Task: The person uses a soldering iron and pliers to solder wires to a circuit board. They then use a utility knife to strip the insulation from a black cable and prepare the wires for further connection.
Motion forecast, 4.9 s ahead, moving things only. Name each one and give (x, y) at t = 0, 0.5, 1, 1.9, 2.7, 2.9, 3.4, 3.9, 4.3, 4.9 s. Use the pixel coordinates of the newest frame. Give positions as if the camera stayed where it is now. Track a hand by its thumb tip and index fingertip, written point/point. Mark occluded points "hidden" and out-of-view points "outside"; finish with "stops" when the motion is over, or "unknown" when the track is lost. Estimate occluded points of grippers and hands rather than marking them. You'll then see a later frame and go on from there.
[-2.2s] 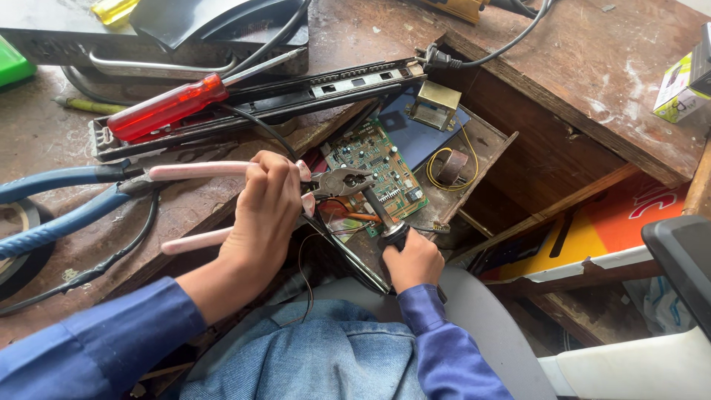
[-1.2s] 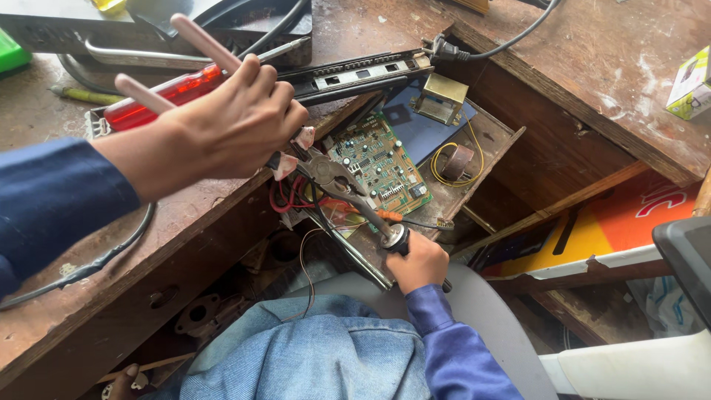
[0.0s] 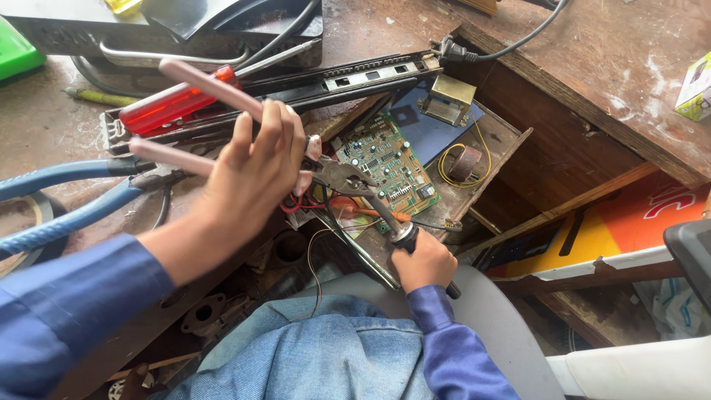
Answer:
pink-handled pliers: (307, 164) (311, 194) (326, 189) (327, 192) (341, 196) (340, 192) (328, 175) (322, 165) (325, 157) (329, 147)
black-handled soldering iron: (404, 234) (401, 227) (412, 227) (412, 226) (421, 229) (421, 230) (420, 233) (418, 236) (418, 240) (415, 243)
left hand: (272, 162)/(284, 112) (275, 211)/(269, 170) (291, 190)/(276, 177) (323, 196)/(284, 155) (306, 202)/(299, 169) (302, 190)/(299, 156) (297, 166)/(300, 132) (294, 151)/(301, 122) (297, 147)/(309, 115) (298, 137)/(317, 104)
right hand: (399, 246)/(408, 236) (393, 241)/(406, 237) (405, 242)/(418, 238) (407, 239)/(420, 235) (414, 239)/(424, 236) (414, 240)/(423, 237) (412, 242)/(421, 236) (409, 245)/(418, 237) (405, 241)/(416, 238) (397, 249)/(410, 241)

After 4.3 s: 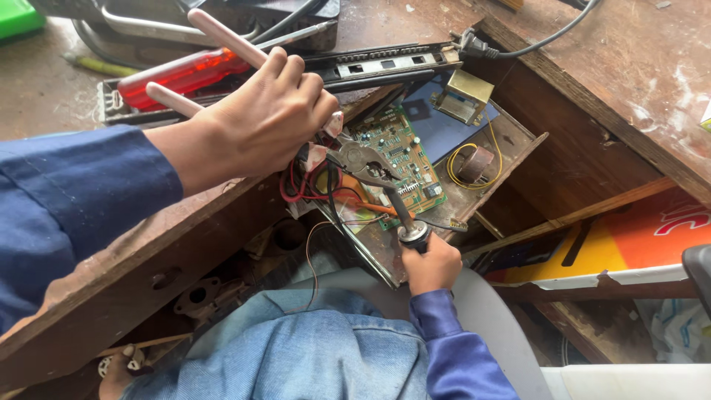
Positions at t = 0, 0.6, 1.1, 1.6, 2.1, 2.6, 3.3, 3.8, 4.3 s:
pink-handled pliers: (322, 140) (327, 130) (329, 126) (325, 132) (316, 153) (324, 178) (320, 184) stops
black-handled soldering iron: (413, 234) (410, 237) (400, 242) (398, 240) (407, 231) stops
left hand: (294, 128)/(308, 94) (295, 116)/(317, 83) (296, 111)/(331, 83) (305, 98)/(338, 79) (296, 146)/(285, 94) (313, 178)/(283, 134) (295, 192)/(272, 146) (296, 188)/(280, 146) (294, 185)/(271, 172)
right hand: (400, 234)/(412, 232) (392, 241)/(405, 234) (384, 249)/(396, 240) (392, 245)/(401, 242) (395, 237)/(408, 236) (400, 235)/(412, 231) stops

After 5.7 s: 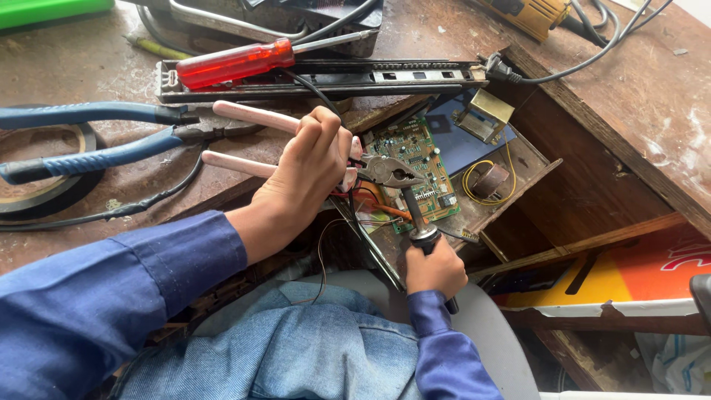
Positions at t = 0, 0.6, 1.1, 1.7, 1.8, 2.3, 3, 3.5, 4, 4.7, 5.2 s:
pink-handled pliers: (350, 162) (351, 164) (353, 161) (357, 155) (359, 155) (360, 155) (354, 151) (359, 153) (358, 152) (364, 148) (363, 147)
left hand: (311, 156)/(314, 126) (321, 148)/(330, 121) (315, 144)/(330, 106) (318, 138)/(331, 93) (318, 140)/(332, 96) (318, 136)/(338, 92) (315, 136)/(328, 90) (319, 135)/(337, 92) (317, 137)/(336, 89) stops

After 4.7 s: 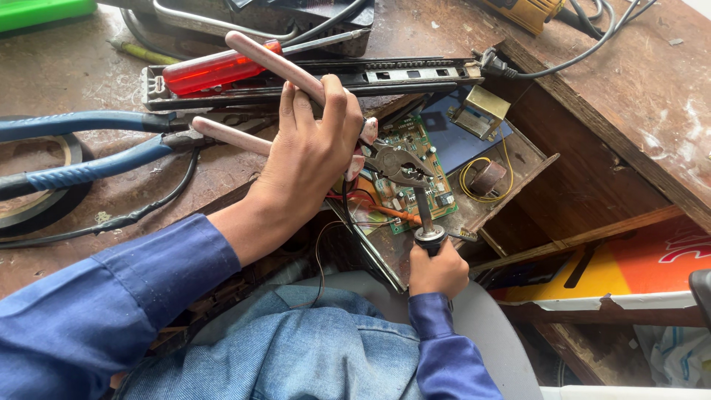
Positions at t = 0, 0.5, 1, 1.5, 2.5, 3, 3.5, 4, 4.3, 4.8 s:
pink-handled pliers: (360, 148) (359, 146) (357, 147) (356, 139) (352, 131) (355, 134) (366, 131) (385, 133) (386, 134) (402, 109)
black-handled soldering iron: (429, 236) (428, 235) (428, 235) (428, 234) (423, 240) (422, 245) (416, 251) (414, 255) (409, 252) (420, 245)
left hand: (317, 134)/(335, 84) (312, 133)/(330, 84) (317, 125)/(325, 86) (329, 120)/(336, 88) (328, 109)/(341, 80) (332, 110)/(350, 82) (356, 103)/(382, 86) (384, 98)/(407, 105) (396, 110)/(425, 103) (404, 64)/(435, 58)
right hand: (418, 242)/(428, 243) (416, 242)/(426, 243) (416, 244)/(426, 243) (417, 241)/(428, 242) (407, 238)/(420, 238) (403, 244)/(415, 239) (396, 250)/(412, 247) (396, 255)/(408, 249) (398, 253)/(409, 248) (403, 244)/(415, 243)

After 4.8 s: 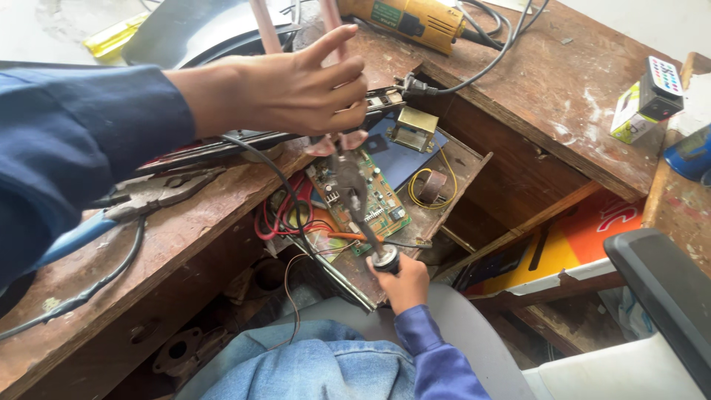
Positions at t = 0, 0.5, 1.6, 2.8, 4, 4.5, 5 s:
pink-handled pliers: (336, 141) (352, 129) (403, 169) (399, 165) stops
black-handled soldering iron: (386, 258) (378, 256) (381, 248) (370, 248) (377, 246) (371, 245) (375, 240)
small orange-handled metal tool: (355, 237) (355, 237) (355, 237) (355, 237) hidden (347, 225) (332, 206)
left hand: (329, 102)/(354, 94) (324, 128)/(330, 90) (414, 171)/(404, 149) (192, 200)/(207, 175) (345, 247)/(350, 226) (332, 250)/(336, 227) (306, 205)/(305, 191)
right hand: (369, 260)/(381, 256) (369, 266)/(377, 258) (365, 262)/(372, 261) (374, 261)/(383, 254) (374, 254)/(383, 254) (371, 264)/(379, 255) (420, 229)/(390, 238)

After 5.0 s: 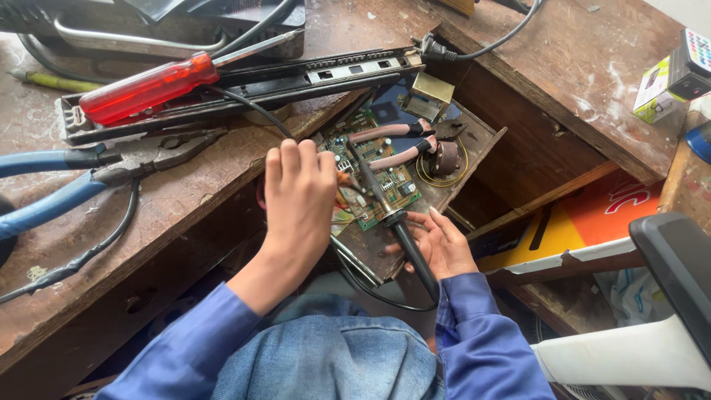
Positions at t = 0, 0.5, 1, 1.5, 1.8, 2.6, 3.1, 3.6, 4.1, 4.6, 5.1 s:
black-handled soldering iron: (394, 219) (380, 214) (380, 214) (395, 200) (389, 196) (392, 198) (392, 197) (392, 200) (389, 198) (390, 203) (384, 201)
small orange-handled metal tool: (348, 181) (360, 193) (345, 262) (364, 228) (383, 259) (374, 247) (376, 233) (368, 216) (374, 217) (368, 223) (329, 186)
left hand: (319, 179)/(319, 163) (324, 213)/(322, 216) (308, 271)/(319, 254) (333, 264)/(348, 229) (347, 285)/(372, 243) (353, 259)/(374, 239) (346, 255)/(358, 232) (349, 242)/(353, 209) (364, 241)/(363, 217) (352, 250)/(354, 222) (317, 212)/(315, 190)
right hand: (434, 208)/(401, 216) (491, 217)/(439, 208) (413, 281)/(413, 268) (425, 246)/(431, 241) (426, 246)/(433, 240) (423, 244)/(434, 233) (422, 246)/(433, 233) (428, 241)/(434, 232) (436, 230)/(429, 235) (438, 231)/(440, 226) (377, 207)/(391, 189)

